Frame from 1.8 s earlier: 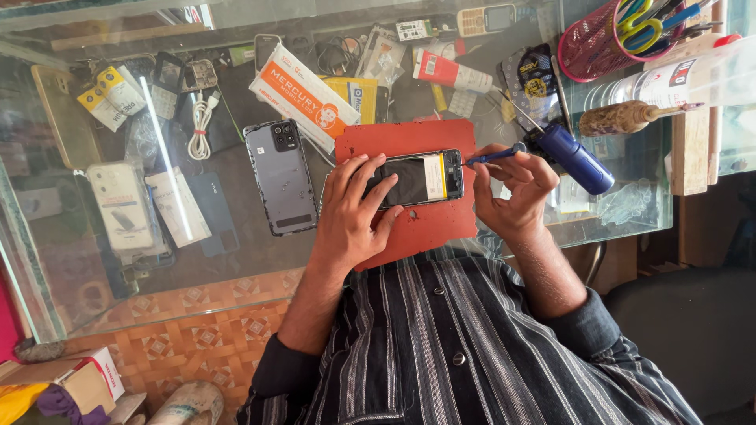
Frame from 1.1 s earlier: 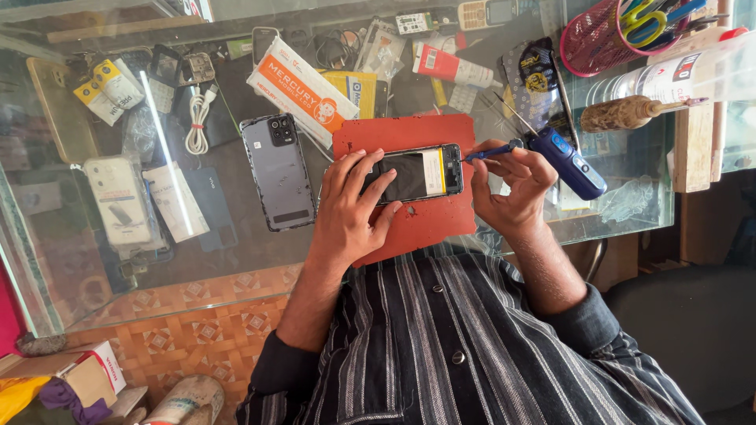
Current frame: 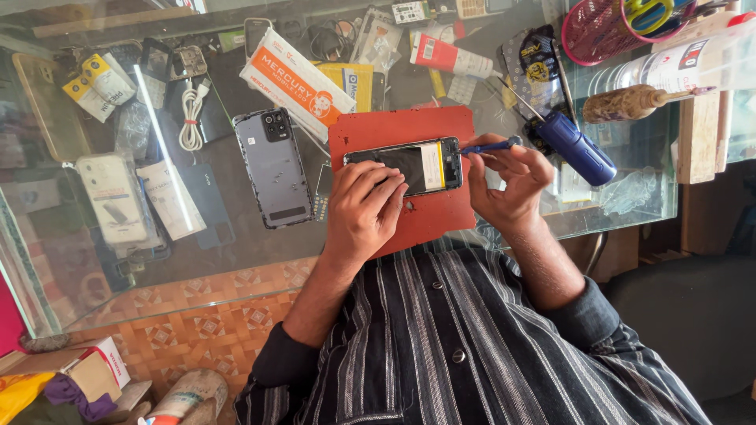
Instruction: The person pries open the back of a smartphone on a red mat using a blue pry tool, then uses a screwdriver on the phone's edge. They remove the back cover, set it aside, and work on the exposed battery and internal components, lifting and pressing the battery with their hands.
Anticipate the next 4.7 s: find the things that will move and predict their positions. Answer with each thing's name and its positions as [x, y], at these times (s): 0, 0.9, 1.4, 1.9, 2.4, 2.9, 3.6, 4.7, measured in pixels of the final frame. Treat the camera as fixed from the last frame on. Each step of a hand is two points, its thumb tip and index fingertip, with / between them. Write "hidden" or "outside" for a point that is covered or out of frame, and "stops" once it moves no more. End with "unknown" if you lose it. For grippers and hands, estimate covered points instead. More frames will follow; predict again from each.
smartphone with exposed battery: [403, 169] [400, 175] stops
small blue screwdriver: [488, 146] [481, 153] [468, 159] [460, 152] [458, 158] [464, 161] [432, 214] [429, 235]
black inner phone frame: [396, 169] [393, 175] [393, 177] [387, 185] [387, 185] [390, 186] stops
left hand: [402, 186]/[399, 177] [399, 193]/[397, 186] [399, 194]/[397, 188] [360, 197]/[355, 195] [308, 201]/[301, 178] [436, 212]/[437, 174] [427, 200]/[431, 176] [419, 163]/[422, 148]
right hand: [473, 157]/[509, 150] [466, 161]/[501, 155] [447, 162]/[482, 165] [451, 158]/[479, 149] [455, 163]/[477, 148] [456, 166]/[478, 139] [452, 196]/[432, 175] [446, 240]/[420, 221]

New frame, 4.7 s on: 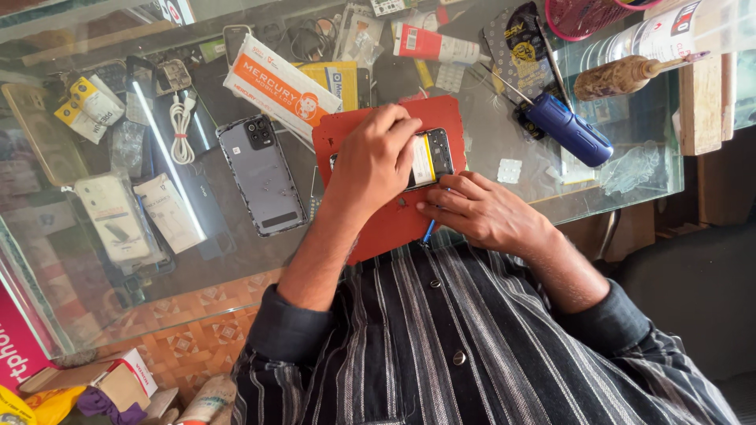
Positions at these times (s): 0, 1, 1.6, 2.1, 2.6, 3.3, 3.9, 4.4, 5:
small blue screwdriver: [433, 220] [464, 110] [462, 110] [443, 119] [451, 114] [460, 97] [432, 180] [453, 175] [453, 185]
left hand: [416, 141]/[417, 125] [425, 117]/[415, 118] [401, 101]/[397, 96] [357, 76]/[345, 79] [443, 181]/[414, 124] [443, 180]/[428, 132] [432, 184]/[429, 140] [425, 135]/[419, 131] [420, 128]/[416, 124]
right hand: [452, 223]/[423, 205] [454, 121]/[495, 87] [450, 121]/[490, 91] [423, 121]/[442, 105] [445, 129]/[455, 105] [429, 117]/[469, 73] [443, 144]/[429, 119] [434, 206]/[450, 181] [453, 226]/[439, 197]

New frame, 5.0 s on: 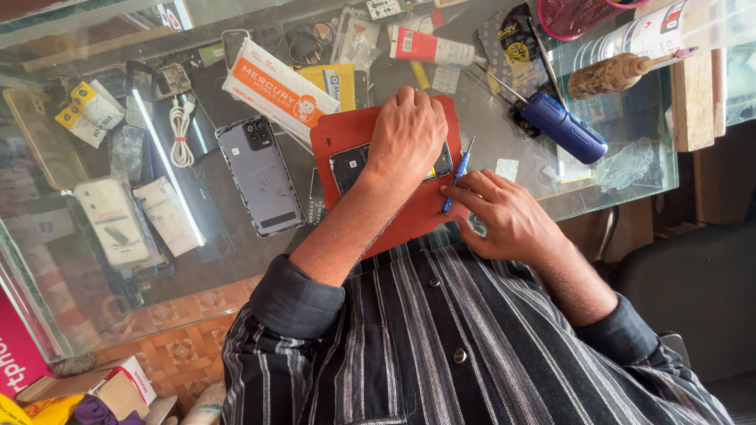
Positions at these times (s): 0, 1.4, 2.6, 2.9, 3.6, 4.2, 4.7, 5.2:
small blue screwdriver: [458, 177] [498, 104] [446, 112] [443, 117] [446, 114] [451, 109] [457, 106] [461, 102]
left hand: [424, 121]/[420, 116] [329, 189]/[332, 157] [354, 197]/[312, 139] [353, 196]/[310, 139] [355, 195]/[313, 140] stops
right hand: [459, 219]/[444, 189] [490, 109]/[528, 78] [441, 116]/[459, 96] [443, 117]/[446, 108] [441, 123]/[464, 104] [452, 118]/[468, 98] [441, 110]/[476, 81] [448, 115]/[477, 81]

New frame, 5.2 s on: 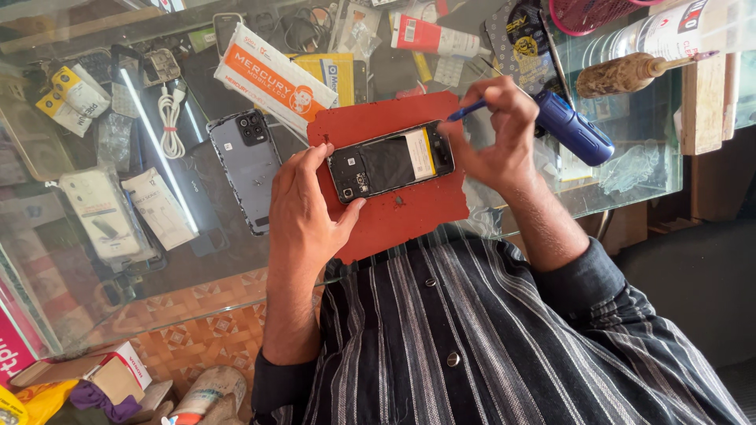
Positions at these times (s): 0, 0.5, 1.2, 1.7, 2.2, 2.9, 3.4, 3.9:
smartphone with exposed battery: [391, 162] [394, 160] [411, 161] [382, 162] [372, 155] [370, 148] [369, 144] [354, 135]
small blue screwdriver: [468, 110] [500, 107] [482, 102] stops
black inner phone frame: [383, 164] [388, 162] [418, 161] [387, 159] [377, 153] [375, 147] [371, 144] [357, 135]
left hand: [359, 200]/[323, 145] [398, 197]/[373, 126] [388, 176]/[402, 160] [401, 172]/[360, 120] [398, 168]/[344, 110] [408, 166]/[340, 102] [415, 162]/[320, 114] [399, 154]/[304, 102]
right hand: [455, 124]/[488, 95] [501, 122]/[500, 63] [396, 228]/[409, 155] [418, 231]/[413, 179] [420, 205]/[415, 207] [417, 204]/[414, 201] [420, 196]/[431, 192] [435, 194]/[439, 191]

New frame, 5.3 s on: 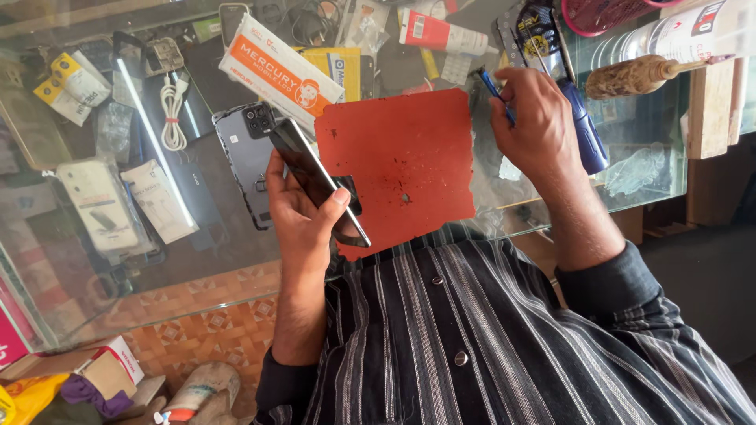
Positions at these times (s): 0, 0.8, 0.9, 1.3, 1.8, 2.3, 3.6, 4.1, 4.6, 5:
smartphone with exposed battery: [319, 182] [199, 220] [214, 218] [308, 173] [383, 145] [385, 145] [423, 171] [430, 192] [396, 191] [395, 166]
black inner phone frame: [323, 179] [201, 217] [216, 215] [311, 171] [387, 144] [388, 145] [426, 169] [433, 190] [396, 191] [395, 166]
left hand: [342, 189]/[285, 139] [212, 228]/[161, 197] [225, 224]/[175, 194] [328, 183]/[264, 142] [416, 158]/[345, 102] [405, 151]/[352, 98] [442, 198]/[393, 124] [437, 221]/[430, 142] [393, 224]/[415, 144] [390, 200]/[390, 102]
right hand: [497, 100]/[498, 81] [363, 174]/[358, 163] [318, 198]/[317, 187] [384, 200]/[371, 199] [435, 199]/[424, 197] [430, 192]/[428, 184] [471, 158]/[458, 145] [471, 169]/[446, 143] [440, 158]/[428, 155] [457, 147]/[444, 138]

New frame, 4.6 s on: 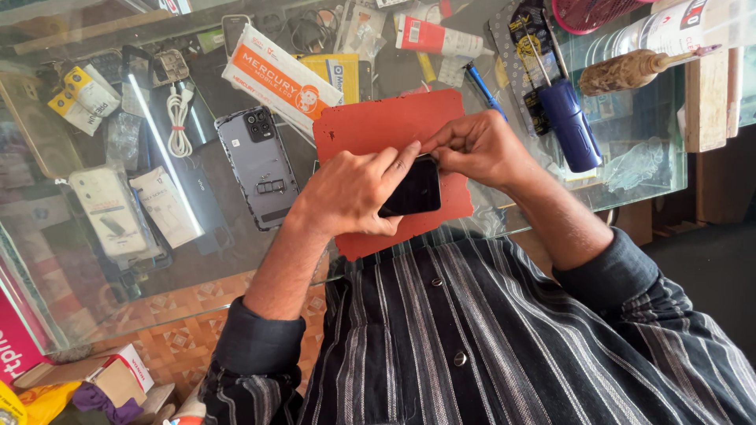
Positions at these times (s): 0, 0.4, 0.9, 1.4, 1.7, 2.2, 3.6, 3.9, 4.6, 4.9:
smartphone with exposed battery: [396, 187] [393, 160] [372, 137] [363, 144] [371, 144] [382, 146] [401, 157] [384, 168] [218, 223] [213, 236]
black inner phone frame: [396, 187] [393, 160] [377, 135] [368, 141] [376, 142] [387, 143] [409, 151] [415, 150] [334, 139] [273, 164]
left hand: [393, 219]/[412, 139] [389, 194]/[384, 95] [401, 170]/[335, 117] [411, 188]/[358, 127] [423, 189]/[363, 125] [428, 196]/[355, 115] [430, 207]/[359, 121] [401, 212]/[395, 149] [186, 240]/[216, 183] [183, 252]/[208, 197]
right hand: [439, 153]/[426, 151] [455, 142]/[441, 133] [434, 183]/[428, 165] [427, 194]/[417, 171] [417, 176]/[402, 148] [421, 165]/[413, 142] [438, 106]/[429, 96] [427, 90]/[419, 78] [349, 95]/[345, 69] [279, 129]/[275, 104]

